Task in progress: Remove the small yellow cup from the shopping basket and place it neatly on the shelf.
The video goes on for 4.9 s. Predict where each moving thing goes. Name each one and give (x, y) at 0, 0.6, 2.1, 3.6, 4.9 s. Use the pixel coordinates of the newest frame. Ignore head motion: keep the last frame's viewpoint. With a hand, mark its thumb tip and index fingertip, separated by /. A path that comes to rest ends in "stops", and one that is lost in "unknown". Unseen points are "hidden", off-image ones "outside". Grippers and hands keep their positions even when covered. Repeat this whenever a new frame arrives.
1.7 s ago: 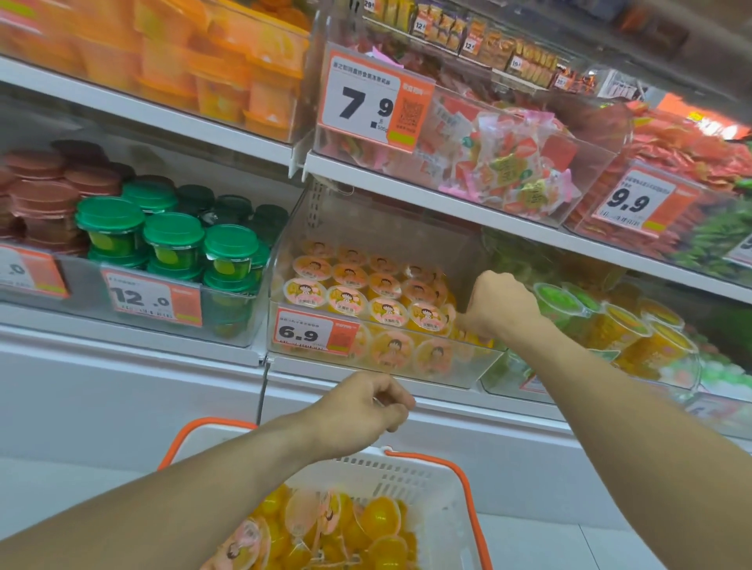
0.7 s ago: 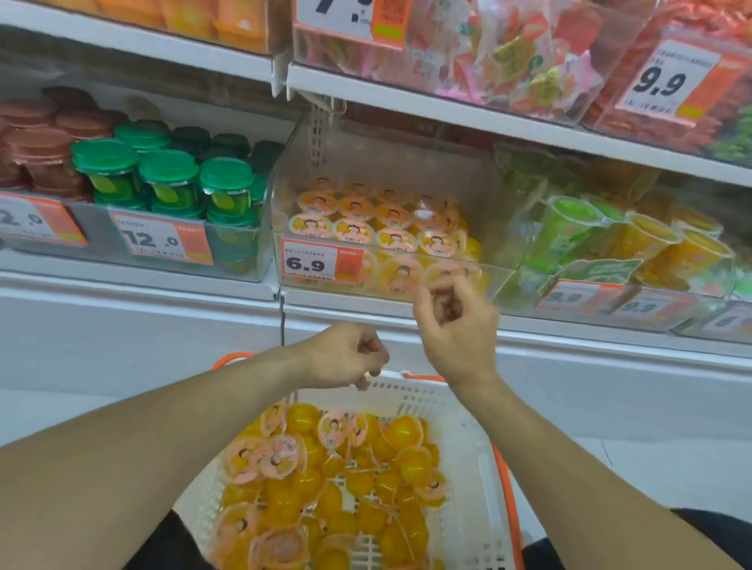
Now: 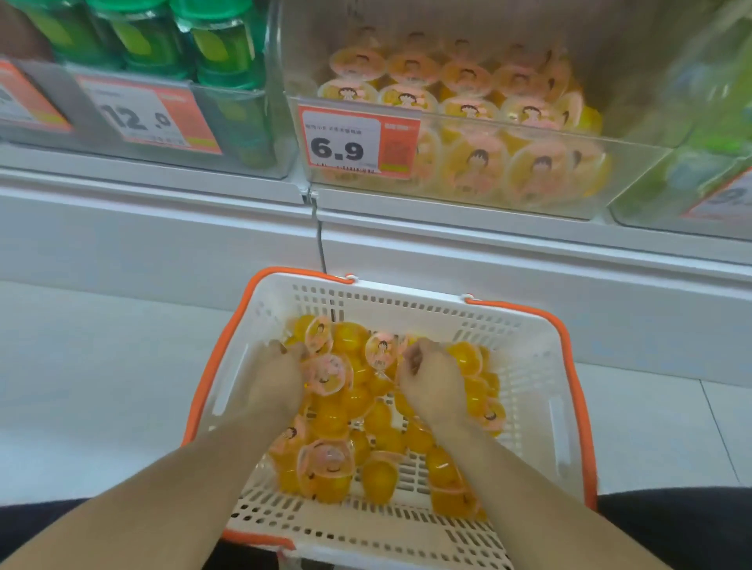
small yellow jelly cup: (381, 350) (395, 360) (475, 208) outside outside
small yellow jelly cup: (325, 374) (352, 370) (407, 313) (345, 194) (404, 84)
left hand: (300, 368)/(302, 348) (363, 347)/(377, 352) (449, 217)/(449, 264) (309, 135)/(316, 142) (345, 83)/(370, 106)
right hand: (405, 357)/(405, 359) (412, 374)/(410, 368) (502, 180)/(459, 170) (376, 9)/(365, 17) (405, 97)/(403, 97)

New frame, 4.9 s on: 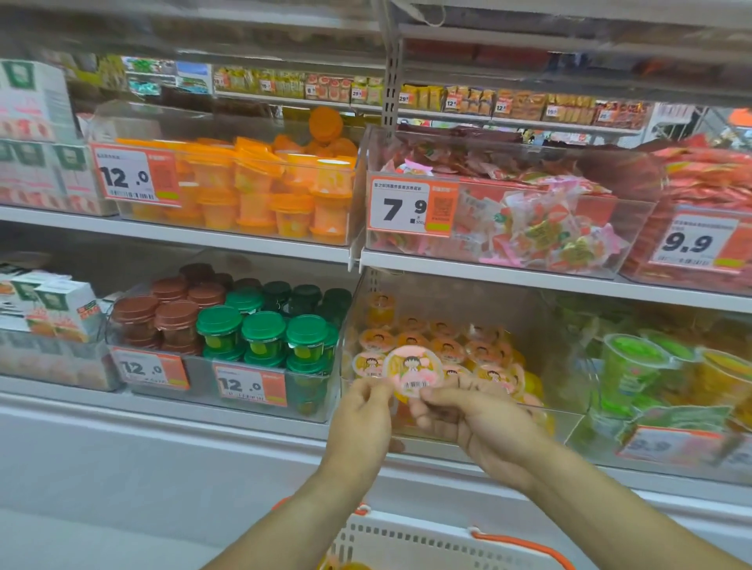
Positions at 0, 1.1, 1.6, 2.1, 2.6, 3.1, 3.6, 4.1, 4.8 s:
small yellow jelly cup: (412, 371) (378, 323) stops
small yellow jelly cup: hidden hidden outside outside outside outside (483, 498) (443, 430) (375, 355)
small yellow jelly cup: hidden hidden outside outside outside outside outside (403, 542) (374, 478)
left hand: (383, 383)/(396, 393) (380, 404)/(385, 419) unknown
right hand: (419, 398)/(420, 406) (406, 329)/(400, 332) outside outside outside outside (494, 490)/(512, 490) (464, 440)/(465, 438) (397, 359)/(391, 366)

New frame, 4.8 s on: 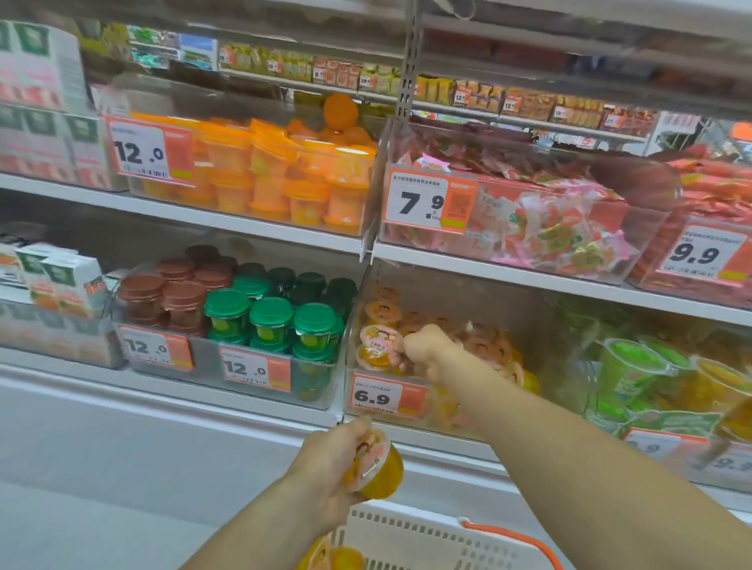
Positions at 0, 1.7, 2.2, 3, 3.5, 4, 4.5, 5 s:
small yellow jelly cup: (376, 465) (430, 312) (417, 306) stops
small yellow jelly cup: hidden hidden hidden outside outside outside (424, 550) (461, 448)
small yellow jelly cup: hidden hidden hidden hidden (314, 551) (358, 536) outside (410, 504)
left hand: (372, 420)/(378, 431) (411, 404)/(416, 402) (406, 409)/(413, 416) (348, 548)/(341, 519) (316, 551)/(311, 552) (346, 523)/(354, 525) (409, 536)/outside (448, 418)/(454, 465)
right hand: (401, 351)/(395, 358) (453, 328)/(444, 320) (433, 313)/(431, 316) outside outside outside (433, 539)/(437, 537) (476, 447)/(467, 438)

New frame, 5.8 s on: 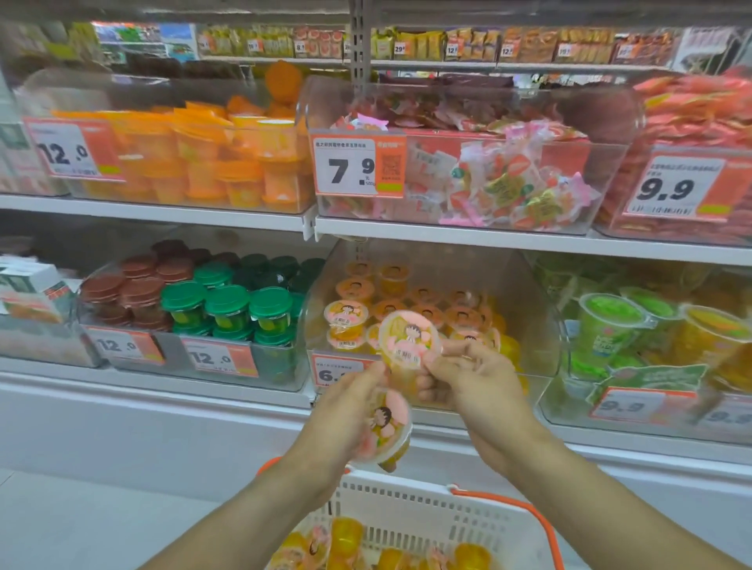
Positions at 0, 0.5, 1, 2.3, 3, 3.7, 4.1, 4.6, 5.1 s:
small yellow jelly cup: (410, 343) (393, 301) (394, 293) stops
small yellow jelly cup: (383, 428) (342, 369) (354, 358) (387, 320) stops
small yellow jelly cup: hidden hidden hidden hidden hidden hidden (337, 566) (376, 524) (415, 417)
small yellow jelly cup: hidden hidden hidden hidden hidden outside outside (318, 545) (374, 475)
left hand: (388, 362)/(401, 396) (321, 336)/(354, 340) (339, 345)/(350, 343) (368, 339)/(363, 336) (369, 346)/(372, 353) outside outside (311, 525)/(329, 525) (417, 420)/(418, 451)
right hand: (425, 359)/(431, 355) (409, 314)/(408, 315) (420, 286)/(417, 297) (399, 330)/(397, 335) (420, 308)/(418, 321) outside outside/(349, 555) (378, 506)/(376, 515) (422, 424)/(416, 429)

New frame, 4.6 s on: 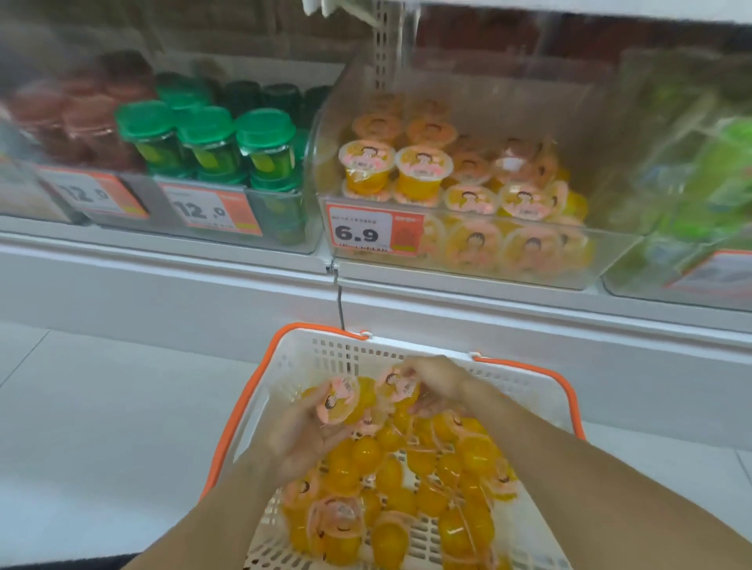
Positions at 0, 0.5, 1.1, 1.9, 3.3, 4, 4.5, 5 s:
small yellow jelly cup: (398, 385) (460, 277) (514, 120) (478, 117) (476, 111) stops
small yellow jelly cup: (341, 401) (409, 342) (428, 317) (412, 298) (492, 154) (479, 145) stops
left hand: (334, 384)/(351, 384) (470, 281)/(462, 318) (451, 258)/(460, 286) (427, 268)/(430, 267) (430, 246)/(434, 246) (427, 263)/(438, 269) (379, 354)/(373, 358) (322, 411)/(328, 368)
right hand: (401, 370)/(399, 377) (475, 286)/(467, 292) (519, 133)/(516, 140) (491, 104)/(494, 114) (525, 167)/(518, 164) (513, 147)/(500, 161) (413, 337)/(413, 343) (470, 443)/(472, 447)

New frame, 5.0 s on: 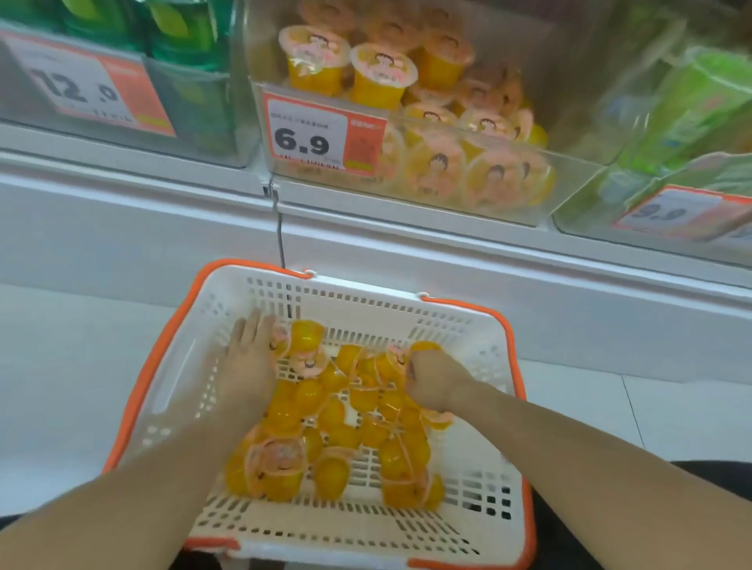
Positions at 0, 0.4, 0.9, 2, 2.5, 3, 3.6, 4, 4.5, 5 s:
small yellow jelly cup: (424, 353) (423, 353) hidden (462, 181) (493, 50) (458, 84) (469, 58) stops
small yellow jelly cup: hidden (264, 376) (302, 382) (399, 283) (415, 242) (407, 219) (419, 167) (412, 99) (515, 43) (500, 50)
left hand: (260, 358)/(267, 314) (244, 365)/(245, 346) (281, 370)/(287, 371) (461, 178)/(454, 215) (455, 75)/(447, 111) (413, 121)/(424, 151) (404, 122)/(419, 141) (417, 72)/(385, 111) (455, 125)/(437, 62) (428, 170)/(431, 111)
right hand: (414, 383)/(416, 386) (417, 378)/(411, 373) (404, 367)/(394, 359) (500, 189)/(493, 187) (480, 117)/(491, 98) (477, 107)/(465, 121) (501, 53)/(502, 72) (448, 97)/(467, 110) (516, 87)/(527, 57) (507, 73)/(505, 55)

